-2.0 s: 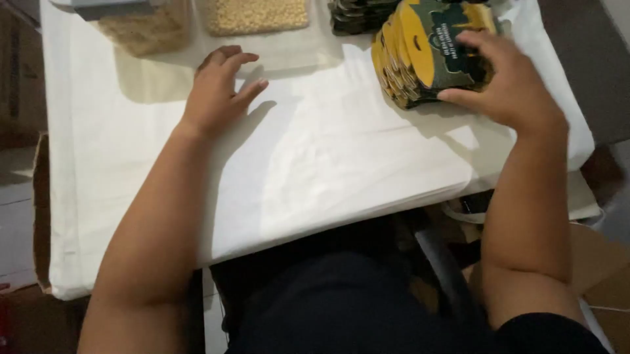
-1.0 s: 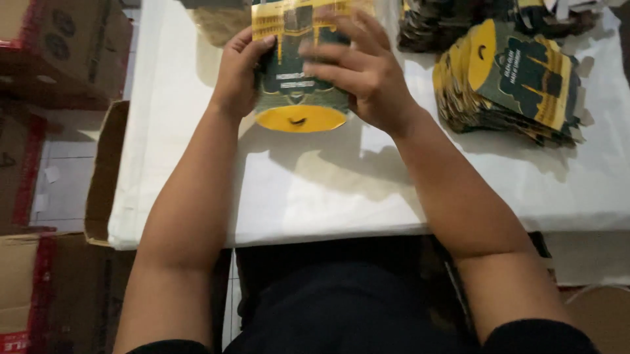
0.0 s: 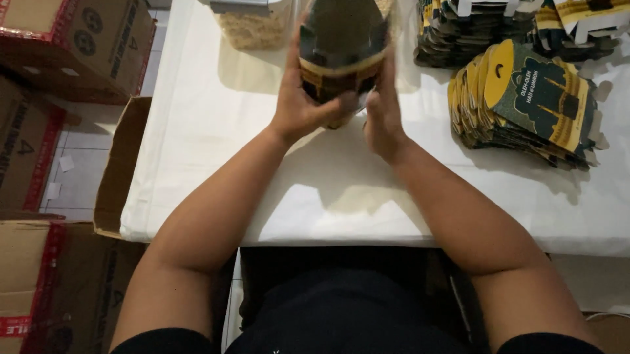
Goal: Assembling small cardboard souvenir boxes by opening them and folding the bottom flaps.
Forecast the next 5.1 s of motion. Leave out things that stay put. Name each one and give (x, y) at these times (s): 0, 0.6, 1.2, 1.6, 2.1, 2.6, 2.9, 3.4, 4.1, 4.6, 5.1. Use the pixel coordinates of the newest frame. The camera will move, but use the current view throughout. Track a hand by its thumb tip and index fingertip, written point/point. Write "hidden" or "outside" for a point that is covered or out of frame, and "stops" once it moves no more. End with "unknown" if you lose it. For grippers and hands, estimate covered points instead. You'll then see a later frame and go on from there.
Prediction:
green and yellow souvenir box: (342, 59) (350, 70) (349, 70) (346, 73) (352, 74) (351, 73) (351, 74) (351, 67) (349, 63) (368, 63) (360, 74)
left hand: (352, 99)/(309, 17) (344, 95)/(339, 60) (335, 77)/(342, 63) (328, 71)/(329, 55) (348, 94)/(357, 64) (347, 96)/(348, 75) (344, 99)/(339, 68) (347, 93)/(343, 87) (328, 78)/(304, 12) (357, 101)/(356, 68) (361, 109)/(353, 87)
right hand: (369, 95)/(381, 39) (367, 83)/(366, 54) (384, 74)/(372, 59) (398, 79)/(373, 53) (356, 103)/(390, 67) (361, 94)/(382, 74) (361, 96)/(363, 77) (353, 91)/(356, 80) (339, 119)/(374, 79) (385, 72)/(378, 45) (380, 99)/(381, 86)

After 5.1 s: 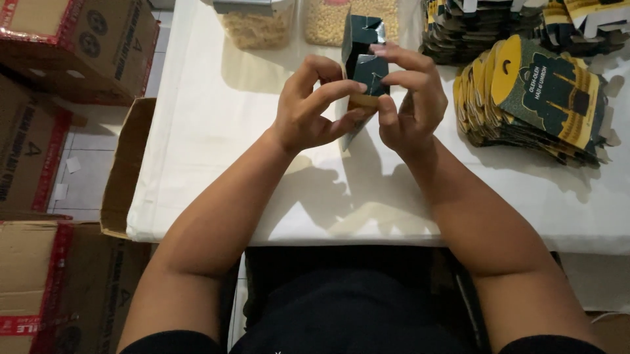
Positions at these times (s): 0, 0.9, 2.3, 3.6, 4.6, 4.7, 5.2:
green and yellow souvenir box: (364, 71) (359, 63) (372, 67) (349, 64) (338, 56) (341, 52) (352, 48)
left hand: (365, 106)/(357, 84) (361, 99)/(337, 64) (357, 85)/(349, 67) (352, 79)/(358, 65) (348, 70)/(342, 68) (347, 68)/(340, 50) (331, 56)/(321, 32)
right hand: (385, 95)/(386, 83) (365, 113)/(366, 75) (370, 68)/(364, 56) (371, 75)/(359, 40) (354, 79)/(357, 47) (358, 72)/(365, 43) (376, 66)/(386, 32)

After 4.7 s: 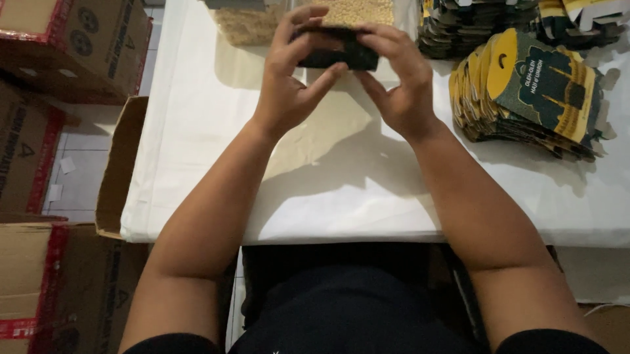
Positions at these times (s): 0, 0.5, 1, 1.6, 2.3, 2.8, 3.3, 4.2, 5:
green and yellow souvenir box: (337, 48) (348, 44) (336, 57) (363, 73) (355, 54) (349, 62) (352, 75) (358, 29) (343, 58)
left hand: (343, 64)/(336, 47) (327, 53)/(317, 27) (358, 112)/(330, 40) (369, 110)/(348, 78) (367, 108)/(346, 53) (336, 76)/(326, 29) (342, 109)/(335, 65) (309, 34)/(282, 1) (361, 96)/outside
right hand: (355, 68)/(361, 39) (373, 62)/(382, 28) (365, 126)/(358, 68) (360, 85)/(396, 25) (353, 98)/(383, 24) (367, 84)/(385, 36) (355, 100)/(374, 64) (388, 45)/(437, 7) (379, 70)/(374, 16)

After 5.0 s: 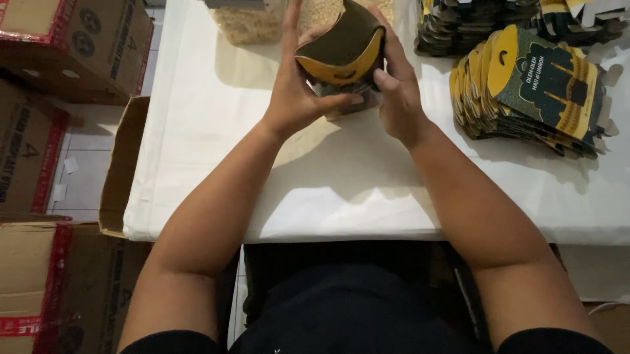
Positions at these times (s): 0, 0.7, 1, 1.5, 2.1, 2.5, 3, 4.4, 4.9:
green and yellow souvenir box: (342, 57) (335, 56) (340, 64) (337, 66) (339, 72) (342, 72) (341, 72) (345, 77) (343, 55)
left hand: (360, 95)/outside (340, 75)/(296, 5) (340, 83)/(318, 15) (347, 90)/(313, 10) (317, 48)/(303, 22) (333, 64)/(316, 52) (332, 69)/(307, 54) (320, 64)/(328, 64) (324, 67)/(304, 8)
right hand: (377, 69)/(371, 15) (419, 41)/(419, 38) (371, 71)/(370, 67) (368, 88)/(361, 64) (362, 65)/(361, 37) (364, 65)/(377, 39) (363, 67)/(377, 43) (384, 66)/(382, 49) (367, 57)/(389, 9)

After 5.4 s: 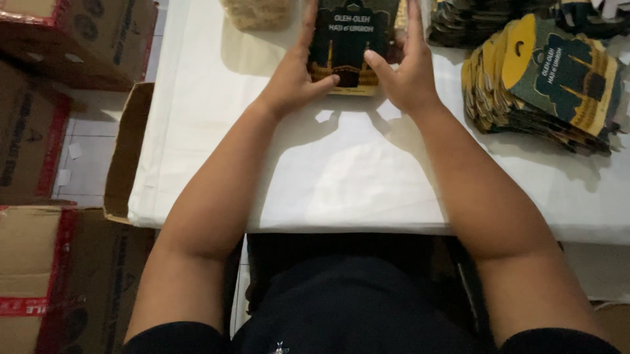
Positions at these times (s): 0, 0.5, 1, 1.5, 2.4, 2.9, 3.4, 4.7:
green and yellow souvenir box: (351, 41) (220, 76) (117, 125) hidden hidden hidden hidden hidden
green and yellow souvenir box: (561, 69) (561, 69) (561, 69) (561, 69) (559, 67) (513, 60) (410, 46) (355, 45)
left hand: (337, 76)/outside (206, 104)/(172, 64) (71, 100)/(59, 89) (332, 51)/(318, 30) (341, 76)/(346, 62) (343, 70)/(350, 64) (289, 28)/(347, 51) (364, 89)/outside
right hand: (369, 51)/(399, 3) (344, 100)/(342, 85) (344, 98)/(341, 86) (376, 99)/(392, 68) outside unknown

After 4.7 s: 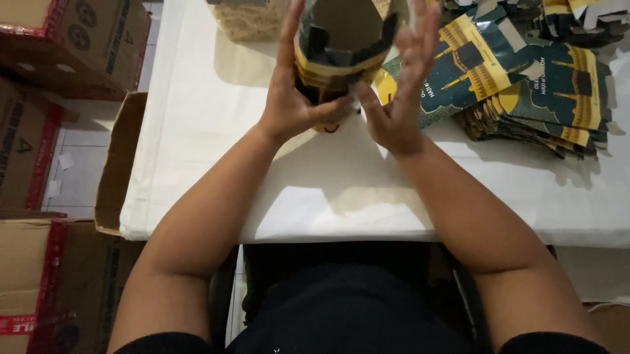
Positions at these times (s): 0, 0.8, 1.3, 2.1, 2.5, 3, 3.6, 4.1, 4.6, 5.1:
green and yellow souvenir box: (340, 59) (352, 66) (347, 65) (352, 66) (350, 63) (360, 44) (361, 63) (344, 60) (343, 58) (343, 50)
left hand: (351, 100)/(297, 5) (328, 78)/(328, 58) (350, 106)/(359, 58) (342, 111)/(344, 91) (336, 102)/(323, 53) (330, 75)/(315, 38) (348, 113)/(344, 78) (349, 103)/(340, 91) (348, 98)/(328, 72) (329, 70)/(317, 42)
right hand: (360, 79)/(420, 21) (394, 79)/(385, 48) (363, 99)/(384, 67) (353, 96)/(352, 84) (353, 108)/(361, 79) (379, 56)/(396, 30) (368, 105)/(369, 84) (362, 103)/(354, 89) (354, 103)/(350, 70) (390, 85)/(407, 46)

